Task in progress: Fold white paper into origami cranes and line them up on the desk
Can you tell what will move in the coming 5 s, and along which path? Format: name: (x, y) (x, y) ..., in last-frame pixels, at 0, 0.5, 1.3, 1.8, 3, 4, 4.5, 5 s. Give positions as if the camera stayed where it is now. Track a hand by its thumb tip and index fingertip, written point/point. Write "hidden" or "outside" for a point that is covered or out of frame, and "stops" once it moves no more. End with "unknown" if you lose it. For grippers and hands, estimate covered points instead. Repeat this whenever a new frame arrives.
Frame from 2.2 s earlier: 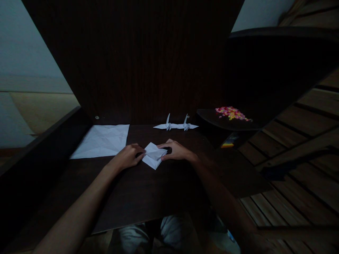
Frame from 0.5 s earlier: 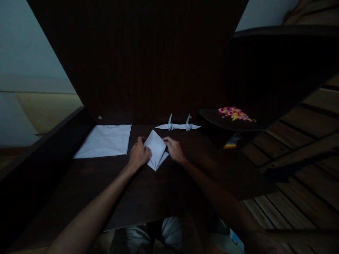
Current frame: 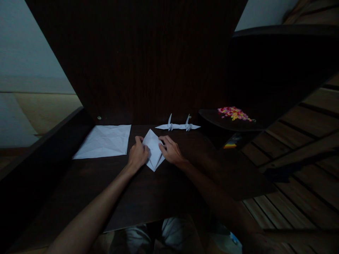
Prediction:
partly folded white origami paper: (154, 150) (152, 149) (153, 148) (154, 150) (155, 153) (156, 154) (158, 154) (159, 155)
left hand: (145, 146)/(144, 140) (145, 145)/(145, 139) (144, 143)/(147, 141) (150, 147)/(153, 143) (148, 152)/(152, 141) (150, 153)/(155, 147) (154, 157)/(154, 146) (158, 158)/(155, 146)
right hand: (160, 145)/(157, 140) (155, 150)/(155, 146) (155, 151)/(156, 150) (155, 151)/(156, 149) (158, 137)/(153, 137) (161, 131)/(156, 131) (161, 144)/(158, 139) (165, 150)/(157, 141)

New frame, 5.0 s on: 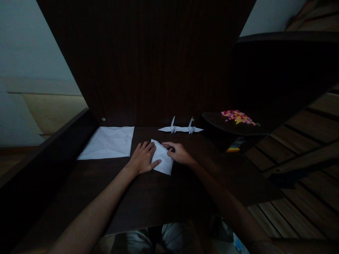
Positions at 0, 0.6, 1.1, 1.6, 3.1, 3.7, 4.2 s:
left hand: (161, 161)/(158, 148) (159, 159)/(158, 150) (156, 156)/(155, 148) (149, 150)/(152, 143) (155, 156)/(155, 147) (150, 153)/(150, 145) (142, 151)/(143, 148)
right hand: (168, 153)/(160, 144) (167, 155)/(159, 145) (167, 156)/(159, 146) (168, 157)/(158, 148) (161, 164)/(156, 151) (163, 164)/(156, 152) (165, 160)/(157, 152)

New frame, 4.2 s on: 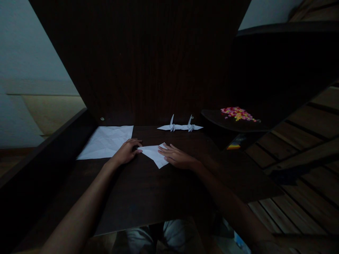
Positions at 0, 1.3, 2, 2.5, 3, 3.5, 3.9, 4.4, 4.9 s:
partly folded white origami paper: (156, 155) (161, 157) (158, 154) (159, 160) (160, 165) (161, 166) (158, 166) stops
left hand: (142, 150)/(143, 147) (148, 139)/(146, 134) (154, 148)/(153, 149) (157, 150)/(155, 153) (161, 150)/(159, 152) (163, 153)/(160, 154) (163, 151)/(161, 153) (162, 149)/(161, 151) (162, 150)/(161, 153)
right hand: (165, 159)/(156, 151) (162, 149)/(160, 147) (162, 146)/(163, 147) (161, 144)/(160, 145) (159, 144)/(159, 146) (159, 143)/(158, 145) (159, 143)/(159, 143) stops

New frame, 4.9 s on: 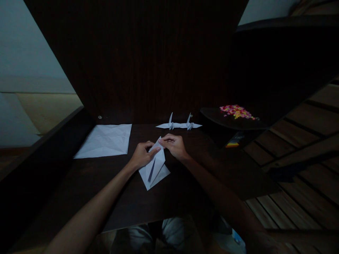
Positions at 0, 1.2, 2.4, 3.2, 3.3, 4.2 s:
left hand: (160, 148)/(159, 152) (159, 148)/(160, 149) (159, 144)/(160, 144) stops

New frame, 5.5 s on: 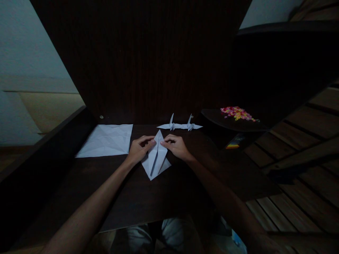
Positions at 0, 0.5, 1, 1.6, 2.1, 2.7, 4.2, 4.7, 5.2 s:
partly folded white origami paper: (156, 157) (159, 150) (158, 148) (160, 145) (157, 146) (156, 150) (158, 151) (157, 150) (159, 149)
left hand: (155, 141)/(156, 139) (155, 143)/(155, 143) (156, 144)/(150, 134) (156, 144)/(159, 139) (151, 139)/(158, 137) (149, 148)/(153, 138) (153, 149)/(152, 151) (151, 147)/(150, 142) (154, 150)/(154, 142)
right hand: (161, 143)/(162, 145) (162, 144)/(162, 140) (161, 143)/(165, 138) (162, 143)/(166, 135) (163, 147)/(162, 129) (157, 164)/(152, 145) (164, 146)/(164, 148) (162, 145)/(163, 146) (163, 143)/(165, 141)

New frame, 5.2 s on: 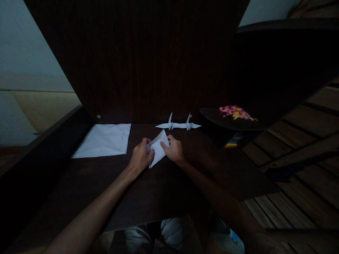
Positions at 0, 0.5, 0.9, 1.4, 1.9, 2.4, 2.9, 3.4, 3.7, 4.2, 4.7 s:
left hand: (153, 150)/(152, 142) (148, 150)/(149, 137) (144, 150)/(147, 139) (145, 151)/(150, 140) (155, 153)/(155, 141) (158, 150)/(159, 143) (150, 156)/(157, 153) (153, 159)/(157, 151) (154, 158)/(156, 154) (156, 155)/(157, 154) (154, 152)/(155, 146)
right hand: (161, 142)/(164, 141) (156, 140)/(158, 139) (157, 139)/(157, 136) (159, 138)/(159, 139) (162, 138)/(158, 135) (163, 138)/(160, 139) (158, 143)/(158, 141) (161, 150)/(157, 148) (162, 149)/(159, 148) (161, 148)/(158, 147) (156, 153)/(151, 142)

